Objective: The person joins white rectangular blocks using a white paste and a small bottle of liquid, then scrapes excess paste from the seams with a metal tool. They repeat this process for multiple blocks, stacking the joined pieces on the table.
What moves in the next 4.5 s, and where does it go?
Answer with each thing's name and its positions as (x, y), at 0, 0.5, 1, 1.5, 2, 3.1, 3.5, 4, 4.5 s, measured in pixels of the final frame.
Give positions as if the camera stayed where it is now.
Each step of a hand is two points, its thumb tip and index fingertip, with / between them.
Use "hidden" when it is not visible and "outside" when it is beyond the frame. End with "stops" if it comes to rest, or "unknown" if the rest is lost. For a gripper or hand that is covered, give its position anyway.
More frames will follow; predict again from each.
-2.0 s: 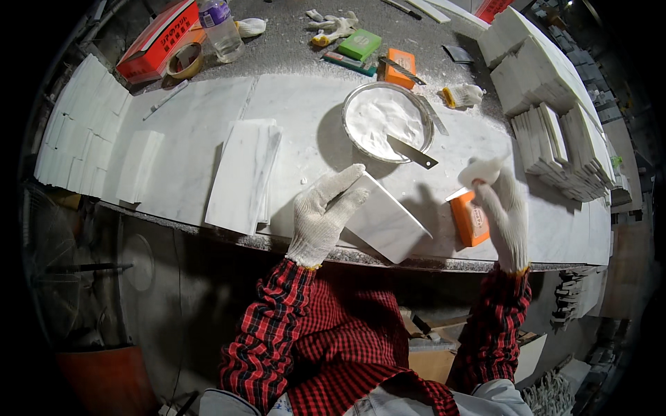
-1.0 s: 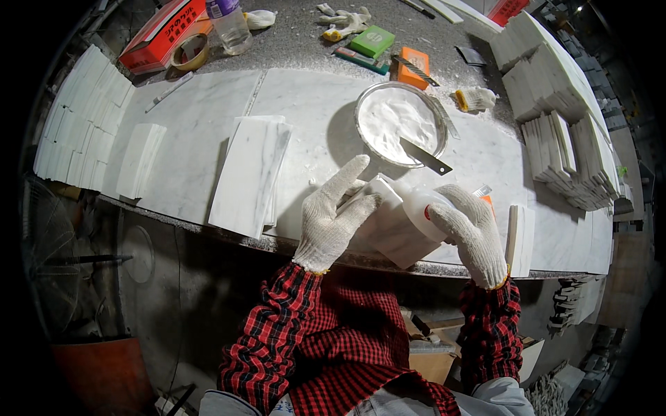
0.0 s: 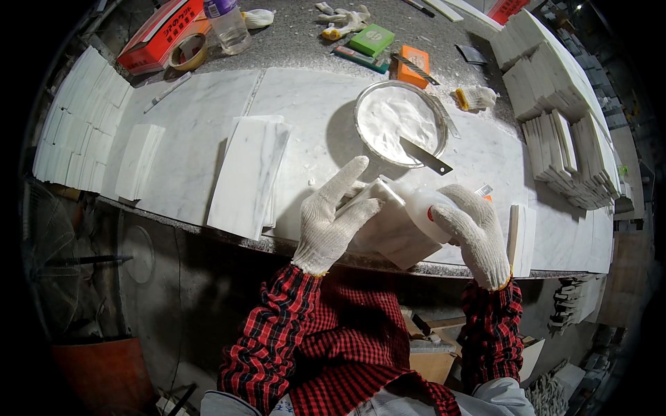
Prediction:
white rectangular marble tile: (396, 225) (395, 225) (391, 234) (393, 238) (388, 238) (342, 203) (340, 193) (348, 178) (347, 160)
small translucent glue bottle: (429, 211) (441, 211) (493, 158) stops
flat metal scraper blade: (426, 156) (426, 156) (426, 156) (426, 156) (426, 156) (426, 156) (425, 154) (438, 137) (437, 153)
left hand: (373, 207)/(362, 160) (374, 207)/(362, 159) (372, 191)/(366, 152) (373, 184)/(375, 153) (374, 182)/(378, 152) (378, 205)/(324, 145) (374, 194)/(327, 145) (382, 185)/(327, 125) (370, 175)/(333, 115)
right hand: (436, 208)/(429, 203) (451, 204)/(439, 203) (493, 163)/(495, 150) (485, 163)/(493, 157) (397, 241)/(410, 220) (450, 185)/(457, 172) (443, 163)/(438, 157) (455, 159)/(456, 147) (447, 156)/(443, 150)

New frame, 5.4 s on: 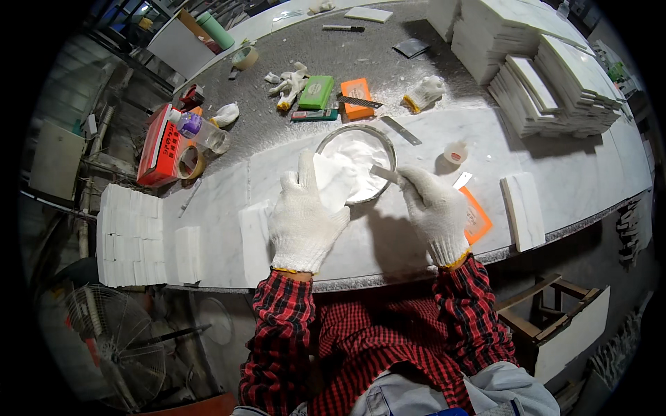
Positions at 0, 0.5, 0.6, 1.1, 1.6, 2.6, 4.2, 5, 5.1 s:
white rectangular marble tile: (325, 191) (320, 180) (325, 182) (367, 246) (372, 248) stops
flat metal scraper blade: (390, 176) (412, 198) (414, 206) (436, 238) (425, 242) (411, 246) (403, 239) (401, 233) (400, 232)
left hand: (340, 205)/(335, 170) (340, 178)/(306, 143) (344, 182)/(312, 146) (378, 268)/(360, 210) (380, 264)/(373, 219) (397, 264)/(396, 231) (373, 272)/(357, 236) (385, 273)/(363, 228) (385, 272)/(364, 226)
right hand: (402, 180)/(404, 169) (422, 212)/(423, 196) (427, 218)/(429, 203) (453, 239)/(454, 233) (446, 241)/(444, 239) (422, 250)/(420, 238) (422, 246)/(416, 230) (423, 238)/(414, 223) (423, 237)/(415, 222)

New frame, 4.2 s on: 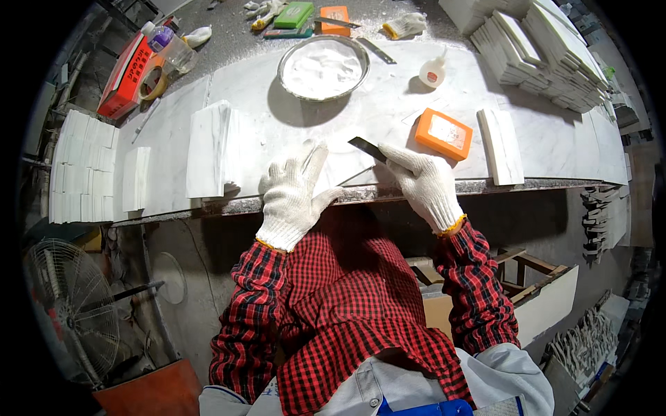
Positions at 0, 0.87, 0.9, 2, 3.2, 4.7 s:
white rectangular marble tile: (331, 173) (332, 168) (334, 167) (308, 169) (313, 172) (297, 152)
flat metal scraper blade: (371, 151) (370, 143) (369, 142) (415, 171) (377, 160) (342, 140)
left hand: (334, 194)/(320, 148) (348, 193)/(328, 137) (348, 192)/(328, 136) (292, 171)/(317, 152) (303, 171)/(316, 157) (302, 166)/(305, 153)
right hand: (392, 164)/(386, 146) (394, 155)/(385, 139) (394, 155)/(385, 139) (429, 191)/(432, 181) (390, 151)/(392, 150) (350, 161)/(333, 149)

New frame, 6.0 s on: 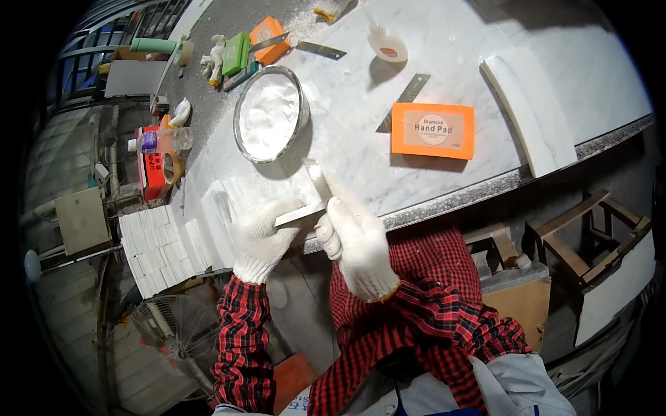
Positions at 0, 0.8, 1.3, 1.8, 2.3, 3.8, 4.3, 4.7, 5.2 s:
white rectangular marble tile: (289, 204) (308, 211) (310, 214) (309, 222) (316, 238) (318, 238) (339, 221) (321, 221) (344, 205)
flat metal scraper blade: (318, 183) (350, 197) (391, 230) (366, 238) (405, 236) (402, 251) (422, 211) (390, 188) (411, 148)
left hand: (298, 219)/(297, 206) (301, 222)/(307, 205) (303, 224)/(309, 209) (306, 228)/(308, 214) (314, 243)/(313, 216) (302, 248)/(332, 194) (321, 225)/(337, 174) (300, 224)/(305, 181) (329, 219)/(272, 180)
right hand: (333, 207)/(319, 188) (366, 196)/(376, 192) (395, 214)/(402, 202) (370, 230)/(381, 213) (413, 246)/(406, 245) (396, 270)/(390, 236) (420, 225)/(406, 197) (394, 209)/(380, 197) (417, 178)/(398, 168)

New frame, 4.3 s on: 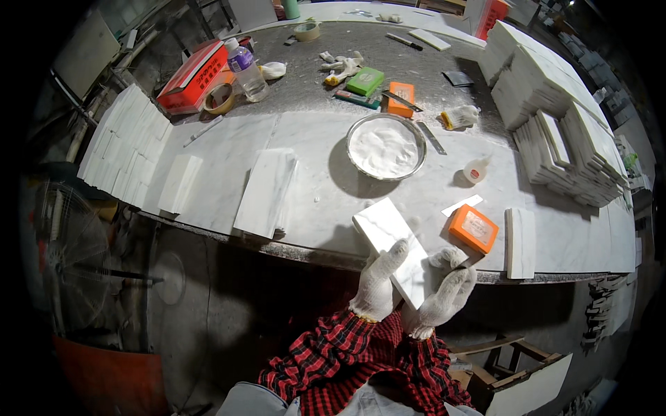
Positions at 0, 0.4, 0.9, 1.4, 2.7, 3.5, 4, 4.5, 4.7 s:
white rectangular marble tile: (398, 251) (377, 244) (410, 241) (409, 223) (391, 222) stops
flat metal scraper blade: (464, 266) (443, 247) (465, 231) (467, 193) (399, 167) (404, 162) (387, 185) stops
left hand: (400, 244)/(405, 220) (377, 235)/(370, 209) (409, 243)/(375, 190) (378, 219)/(375, 203) (361, 217)/(348, 181) stops
right hand: (463, 273)/(453, 256) (441, 260)/(429, 250) (460, 249)/(447, 239) (469, 211)/(461, 208) (415, 164)/(412, 156) (419, 160)/(416, 158) (407, 182)/(404, 178) (406, 181)/(401, 174) (404, 183)/(399, 175)

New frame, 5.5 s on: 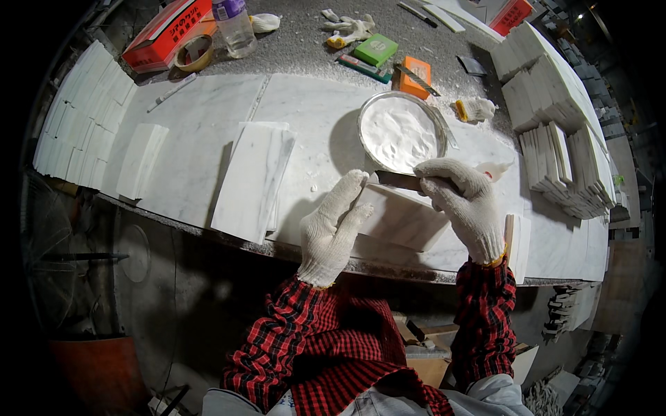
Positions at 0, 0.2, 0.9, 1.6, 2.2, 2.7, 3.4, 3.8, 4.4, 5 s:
white rectangular marble tile: (400, 217) (400, 217) (402, 216) (402, 217) (386, 213) (393, 216) (401, 216) (398, 215) (392, 220) (391, 221)
small translucent glue bottle: (491, 172) (491, 172) (491, 172) (491, 172) (491, 172) (491, 172) (493, 174) (455, 223) (409, 212) (408, 211)
flat metal scraper blade: (400, 181) (400, 177) (406, 184) (400, 181) (425, 150) (430, 162) stops
right hand: (425, 186)/(418, 173) (428, 183)/(421, 170) (435, 186)/(430, 173) (425, 182)/(420, 170) (435, 153)/(431, 146) (502, 216)/(495, 221) (488, 176)/(488, 169) (451, 229)/(446, 210) (417, 203)/(410, 203) (416, 203)/(409, 203)

